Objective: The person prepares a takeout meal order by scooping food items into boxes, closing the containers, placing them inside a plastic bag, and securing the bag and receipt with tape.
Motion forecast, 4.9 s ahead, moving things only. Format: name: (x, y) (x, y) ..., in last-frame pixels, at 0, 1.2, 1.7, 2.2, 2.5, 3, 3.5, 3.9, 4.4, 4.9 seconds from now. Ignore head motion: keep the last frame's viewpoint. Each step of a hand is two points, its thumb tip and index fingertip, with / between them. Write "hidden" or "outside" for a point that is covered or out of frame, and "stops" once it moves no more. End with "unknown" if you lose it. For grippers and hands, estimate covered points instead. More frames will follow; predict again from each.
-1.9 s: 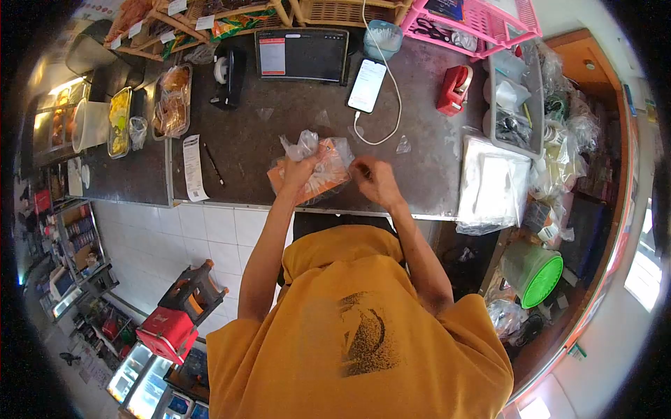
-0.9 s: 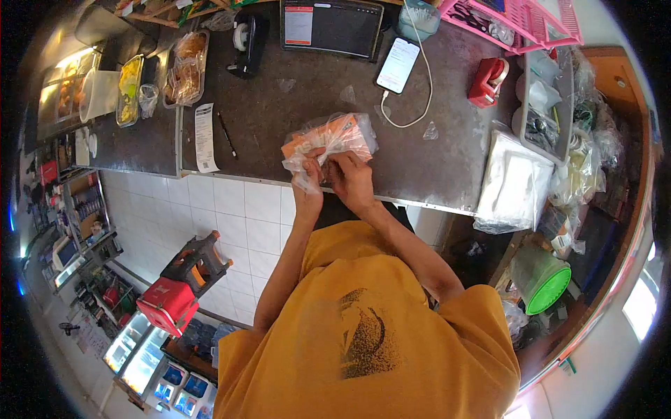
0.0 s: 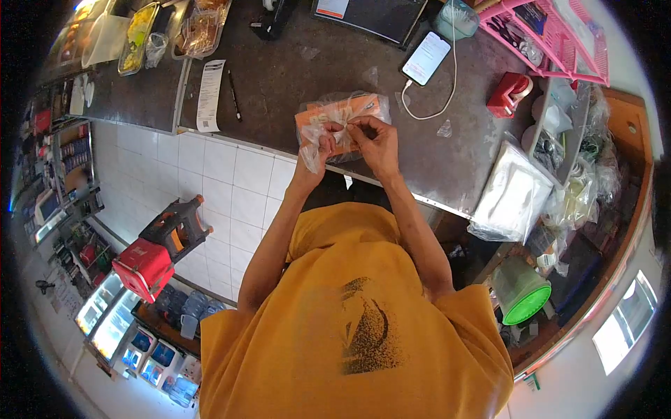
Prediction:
right hand: (351, 128)/(350, 127) (359, 133)/(362, 129) (359, 130)/(361, 126) (353, 132)/(358, 125) (360, 130)/(365, 126) (360, 132)/(365, 127) (358, 133)/(363, 127) (360, 134)/(364, 129) (359, 134)/(363, 129) (351, 133)/(354, 122)

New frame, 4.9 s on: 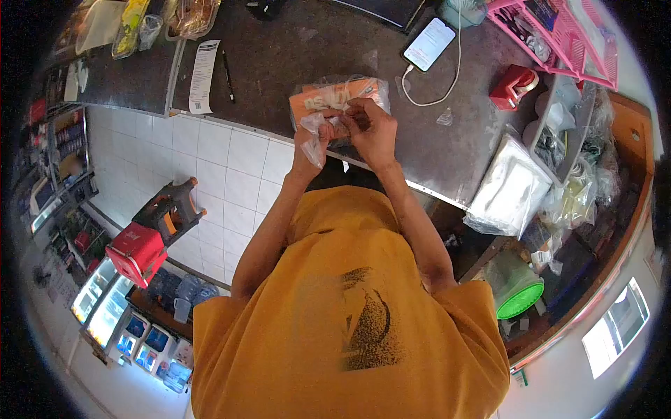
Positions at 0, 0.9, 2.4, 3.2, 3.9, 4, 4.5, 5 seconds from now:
white printed paper receipt: (202, 76) (202, 76) (202, 76) (192, 95) (362, 119) (358, 119) stops
left hand: (330, 123)/(339, 116) (336, 136)/(339, 122) (236, 24)/(239, 26) (159, 93)/(156, 90) (324, 103)/(321, 98) (313, 109)/(308, 106) (286, 73)/(281, 71) outside
right hand: (347, 116)/(351, 105) (351, 103)/(345, 92) (248, 67)/(257, 72) (202, 98)/(202, 92) (391, 98)/(395, 93) (379, 93)/(384, 90) (389, 130)/(393, 137) (386, 146)/(385, 155)

